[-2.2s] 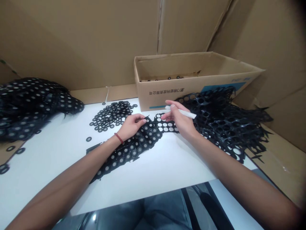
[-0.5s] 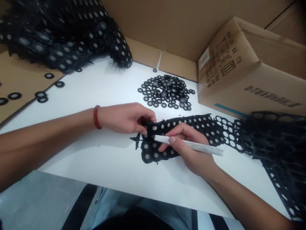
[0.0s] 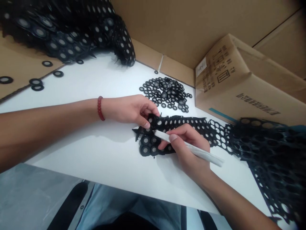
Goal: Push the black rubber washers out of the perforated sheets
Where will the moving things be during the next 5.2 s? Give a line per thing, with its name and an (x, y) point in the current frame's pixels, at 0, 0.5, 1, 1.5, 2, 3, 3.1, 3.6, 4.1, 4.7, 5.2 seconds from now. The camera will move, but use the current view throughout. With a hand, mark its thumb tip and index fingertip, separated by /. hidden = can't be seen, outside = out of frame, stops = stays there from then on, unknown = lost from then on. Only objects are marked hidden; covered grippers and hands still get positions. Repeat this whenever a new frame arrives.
white pen-shaped tool: (188, 148) (189, 143) (193, 139) (193, 138) (191, 144) (201, 133) (197, 137) (195, 135) (194, 136) (200, 137) (200, 138)
left hand: (150, 127)/(158, 124) (152, 125)/(158, 123) (156, 126)/(154, 119) (157, 126)/(154, 118) (158, 124)/(154, 114) (157, 120)/(157, 111) (159, 122)/(160, 110) (161, 123)/(161, 113) (160, 122)/(161, 112) (165, 127)/(167, 114) (164, 128)/(169, 118)
right hand: (170, 135)/(170, 139) (173, 133)/(173, 138) (179, 129)/(177, 132) (180, 128)/(176, 132) (175, 133)/(173, 138) (187, 124)/(185, 131) (185, 126)/(182, 133) (180, 127)/(177, 128) (180, 128)/(177, 135) (187, 129)/(182, 133) (186, 131)/(182, 133)

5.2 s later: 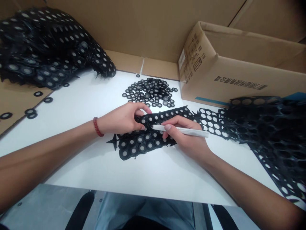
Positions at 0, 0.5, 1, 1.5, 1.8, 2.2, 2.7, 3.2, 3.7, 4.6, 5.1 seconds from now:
black perforated rubber washer sheet: (153, 132) (153, 132) (153, 129) (152, 131) (151, 131) (151, 131) (149, 131) (149, 130) (147, 130) (145, 130) (144, 131)
white pen-shaped tool: (180, 130) (179, 133) (176, 137) (188, 124) (184, 126) (183, 126) (179, 132) (188, 121) (187, 121) (179, 128) (191, 121)
left hand: (147, 128)/(151, 117) (147, 128)/(151, 116) (148, 125)/(149, 113) (153, 125)/(154, 109) (153, 125)/(155, 112) (153, 124)/(155, 113) (153, 125)/(154, 114) (158, 119)/(157, 109) (158, 120)/(157, 109) (154, 121)/(155, 108) (157, 118)/(160, 105)
right hand: (166, 126)/(163, 129) (164, 129)/(162, 131) (162, 131)/(160, 134) (174, 119)/(175, 127) (170, 122)/(167, 125) (169, 123)/(166, 126) (166, 128)/(164, 131) (176, 116)/(176, 124) (173, 117)/(171, 121) (166, 124)/(163, 127) (179, 115)/(176, 120)

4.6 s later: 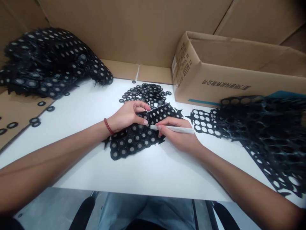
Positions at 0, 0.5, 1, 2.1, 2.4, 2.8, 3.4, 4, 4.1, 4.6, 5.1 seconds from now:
white pen-shaped tool: (172, 129) (183, 122) (179, 125) (185, 119) (180, 124) (192, 115) (189, 114) (182, 120) (188, 116) (192, 113) (193, 113)
left hand: (149, 123)/(150, 111) (153, 120)/(155, 108) (153, 120)/(154, 109) (159, 118)/(157, 107) (160, 118)/(154, 107) (163, 115)/(158, 103) (163, 115)/(160, 103) (162, 116)/(159, 104) (162, 116)/(160, 103) (166, 117)/(163, 105) (165, 116)/(160, 118)
right hand: (160, 126)/(158, 129) (171, 117)/(169, 122) (168, 121)/(165, 124) (175, 115)/(171, 118) (169, 121)/(167, 125) (182, 111)/(180, 118) (178, 111)/(174, 114) (172, 119)/(169, 120) (178, 113)/(174, 117) (182, 110)/(179, 114) (182, 111)/(179, 117)

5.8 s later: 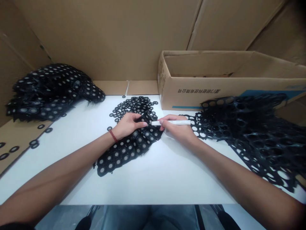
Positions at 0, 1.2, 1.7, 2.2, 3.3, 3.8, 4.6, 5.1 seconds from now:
white pen-shaped tool: (171, 122) (176, 118) (173, 119) (172, 120) (174, 119) (173, 120) (168, 134) (168, 137)
left hand: (149, 124)/(140, 127) (147, 124)/(144, 123) (149, 122)/(145, 123) (149, 124)/(146, 125) (148, 119)/(142, 122) (148, 119)/(142, 124) stops
right hand: (160, 121)/(159, 125) (166, 115)/(164, 119) (164, 117)/(162, 122) (161, 118)/(159, 121) (165, 115)/(161, 118) (163, 117)/(160, 120) (158, 133)/(151, 129) (158, 135)/(150, 130)

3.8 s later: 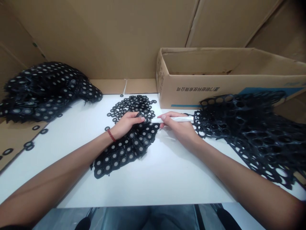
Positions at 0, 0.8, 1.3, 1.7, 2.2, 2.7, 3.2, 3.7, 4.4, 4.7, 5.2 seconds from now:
black perforated rubber washer sheet: (125, 147) (125, 149) (125, 149) (124, 148) (124, 148) (125, 147) (127, 148) (128, 151) (130, 149) (130, 150) (129, 153)
white pen-shaped tool: (172, 119) (166, 134) (166, 137) (166, 140) (167, 142) (184, 119) (173, 131) hidden hidden hidden hidden
left hand: (146, 119)/(141, 124) (146, 117)/(138, 123) (146, 118)/(138, 124) (145, 119)/(139, 123) (144, 120)/(137, 124) (143, 121)/(142, 124) (146, 126)/(144, 127) (149, 126)/(149, 114) (129, 105)/(132, 109) (147, 123)/(149, 117) (150, 122)/(151, 129)
right hand: (162, 116)/(159, 120) (157, 133)/(150, 128) (157, 135)/(148, 130) (160, 139)/(147, 132) (161, 139)/(148, 132) (168, 116)/(164, 119) (171, 123)/(175, 114) (151, 128)/(153, 132) (158, 132)/(156, 132) (156, 132)/(152, 131) (154, 131)/(145, 131)

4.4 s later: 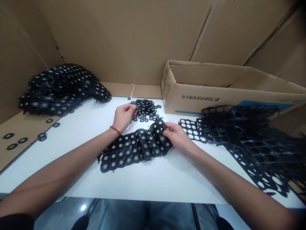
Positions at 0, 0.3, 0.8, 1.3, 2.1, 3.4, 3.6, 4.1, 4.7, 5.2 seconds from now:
black perforated rubber washer sheet: (136, 147) (137, 147) (136, 150) (137, 150) (137, 150) (135, 152) (131, 152) (137, 155) (101, 153) (131, 128)
left hand: (138, 107)/(140, 111) (154, 124)/(156, 119) (157, 122)/(158, 130) (155, 128)/(160, 126) (158, 127)/(155, 126) (154, 127)/(157, 131) (152, 128)/(158, 129) (140, 133)/(143, 124) (98, 129)/(114, 116) (146, 118)/(143, 118)
right hand: (163, 133)/(161, 133) (162, 133)/(158, 131) (160, 131)/(152, 131) (163, 132)/(160, 134) (165, 126)/(165, 123) (161, 134)/(153, 128) (158, 136)/(153, 130) (155, 132)/(148, 121) (118, 129)/(105, 119) (148, 121)/(144, 116)

